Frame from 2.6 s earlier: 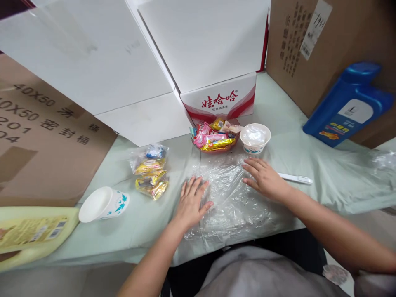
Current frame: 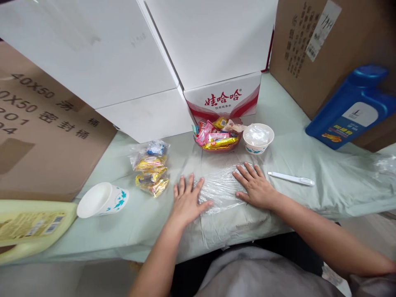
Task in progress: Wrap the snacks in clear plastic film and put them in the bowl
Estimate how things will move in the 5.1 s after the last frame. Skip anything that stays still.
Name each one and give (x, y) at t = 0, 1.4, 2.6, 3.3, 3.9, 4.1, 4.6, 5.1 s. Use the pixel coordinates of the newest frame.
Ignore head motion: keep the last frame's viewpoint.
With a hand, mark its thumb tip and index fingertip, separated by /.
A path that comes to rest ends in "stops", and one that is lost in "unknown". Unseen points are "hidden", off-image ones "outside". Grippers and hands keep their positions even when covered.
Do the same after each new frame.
clear plastic film sheet: (222, 190) (222, 190) (238, 194) (233, 185) (234, 191) (236, 192) (238, 202) (233, 192)
left hand: (210, 200)/(202, 179) (187, 191)/(183, 186) (241, 235)/(245, 211) (238, 219)/(243, 205) (229, 191)/(232, 187) (229, 190)/(232, 186) (235, 200)/(238, 193) (227, 196)/(236, 194)
right hand: (235, 194)/(233, 174) (253, 178)/(255, 174) (261, 203)/(253, 206) (231, 170)/(227, 167) (239, 198)/(234, 194) (245, 218)/(237, 216) (246, 223)/(238, 218) (237, 196)/(233, 196)

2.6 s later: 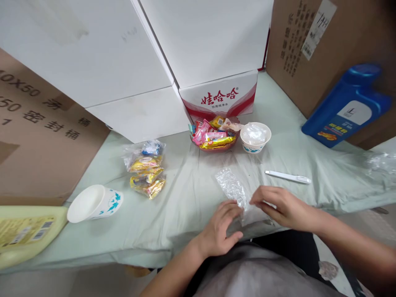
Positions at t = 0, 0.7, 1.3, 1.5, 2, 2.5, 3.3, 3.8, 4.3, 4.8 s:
clear plastic film sheet: (236, 193) (231, 185) (232, 191) (235, 191) (236, 201) (231, 192) (234, 184) (234, 164) (247, 140) (256, 136)
left hand: (240, 234)/(243, 210) (236, 219)/(241, 204) (227, 190)/(230, 187) (227, 190)/(230, 185) (234, 200)/(236, 192) (225, 196)/(235, 193) (230, 194)/(230, 196) (219, 188)/(222, 189) (222, 189)/(226, 191) (221, 191)/(225, 187)
right hand: (259, 202)/(251, 206) (229, 169)/(225, 166) (237, 197)/(232, 194) (244, 218)/(236, 215) (244, 222)/(237, 218) (235, 196)/(232, 196) (237, 171)/(236, 170) (241, 171)/(232, 167) (239, 144)/(249, 144) (271, 172)/(272, 168)

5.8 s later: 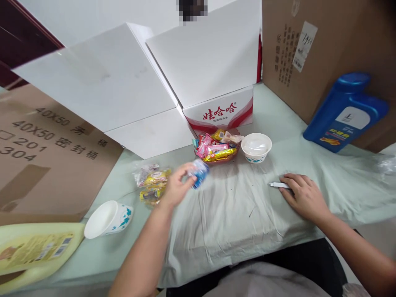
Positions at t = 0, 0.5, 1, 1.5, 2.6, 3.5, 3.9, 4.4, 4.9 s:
clear plastic film sheet: (199, 172) (232, 204) (231, 204) (232, 209) (235, 203) (233, 221) (231, 217) (235, 221) (228, 220)
blue snack packets: (199, 174) (232, 205) (231, 205) (229, 210) (237, 205) (237, 205) (237, 208) (228, 205) (202, 168)
white utility knife: (285, 186) (264, 191) (272, 188) (287, 189) stops
left hand: (194, 175)/(196, 168) (225, 210)/(219, 190) (228, 213)/(226, 194) (218, 212)/(218, 210) (224, 213)/(223, 199) (220, 228)/(218, 232) (240, 218)/(235, 201) (225, 213)/(235, 196) (199, 164)/(194, 156)
right hand: (281, 187)/(280, 180) (263, 197)/(257, 188) (270, 191)/(265, 185) (252, 202)/(245, 201) (251, 203)/(244, 193) (257, 211)/(254, 211) (250, 202)/(237, 195) (244, 207)/(238, 200) (244, 205)/(239, 201)

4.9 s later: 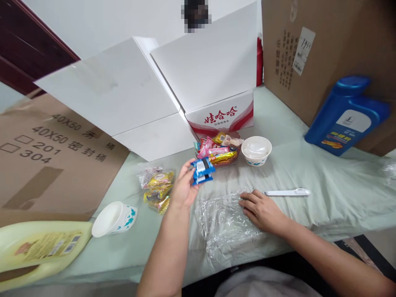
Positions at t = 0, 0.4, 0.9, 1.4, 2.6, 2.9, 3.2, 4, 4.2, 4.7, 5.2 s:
clear plastic film sheet: (228, 223) (231, 227) (226, 214) (234, 208) (235, 217) (235, 219) (229, 215) (228, 213) (228, 214) (223, 216) (233, 218)
blue snack packets: (202, 171) (218, 146) stops
left hand: (199, 167)/(195, 159) (219, 176)/(218, 170) (199, 204)/(199, 196) (214, 234)/(214, 230) (206, 220)/(201, 214) (205, 219)/(202, 218) (196, 219)/(195, 223) (194, 214)/(192, 213) (195, 215)/(192, 212) (185, 212)/(184, 210) (217, 224)/(218, 208)
right hand: (244, 208)/(239, 204) (244, 209)/(239, 203) (243, 206)/(241, 189) (253, 197)/(256, 180) (267, 206)/(262, 202) (269, 204)/(265, 199) (264, 205)/(260, 200) (264, 206)/(255, 203) (262, 207)/(256, 200) (257, 214)/(255, 200) (260, 217)/(260, 207)

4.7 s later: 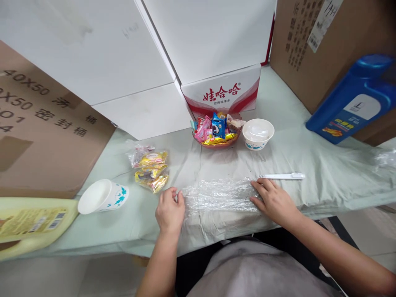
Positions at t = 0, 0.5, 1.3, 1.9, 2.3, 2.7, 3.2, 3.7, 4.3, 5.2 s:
clear plastic film sheet: (219, 196) (228, 198) (226, 199) (226, 198) (227, 197) (229, 196) (228, 198) (227, 200) (229, 203) (225, 200)
left hand: (180, 192)/(179, 190) (212, 203)/(215, 189) (207, 217)/(204, 190) (223, 204)/(225, 188) (219, 201)/(224, 186) (218, 199)/(223, 186) (217, 198)/(223, 186) (224, 216)/(224, 189) (220, 222)/(224, 194) (214, 219)/(217, 199)
right hand: (252, 195)/(251, 183) (256, 198)/(256, 189) (246, 217)/(245, 186) (236, 209)/(235, 180) (249, 236)/(254, 235) (261, 212)/(265, 199) (259, 209)/(255, 210) (264, 227)/(257, 219) (272, 202)/(266, 196) (246, 199)/(238, 192)

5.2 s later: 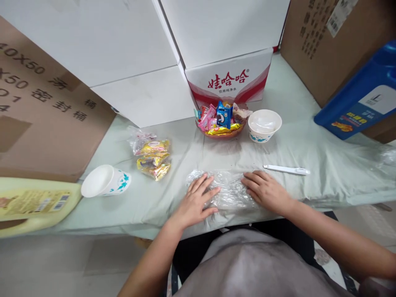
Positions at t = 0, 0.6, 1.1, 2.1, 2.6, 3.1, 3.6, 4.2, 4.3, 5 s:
clear plastic film sheet: (226, 191) (219, 187) (226, 190) (229, 180) (228, 181) (241, 183) (238, 179) (229, 171) (230, 182) (236, 177)
left hand: (215, 208)/(219, 189) (180, 201)/(183, 204) (190, 205)/(196, 206) (194, 176)/(193, 175) (223, 191)/(226, 181) (244, 223)/(253, 202) (240, 209)/(245, 196) (227, 189)/(231, 176) (230, 188)/(234, 173) (224, 189)/(236, 187)
right hand: (248, 191)/(240, 183) (250, 188)/(242, 179) (262, 214)/(258, 197) (261, 179)/(267, 184) (260, 180)/(263, 179) (256, 195)/(260, 194) (239, 159)/(235, 155) (230, 186)/(223, 182) (229, 192)/(224, 183) (238, 182)/(236, 184)

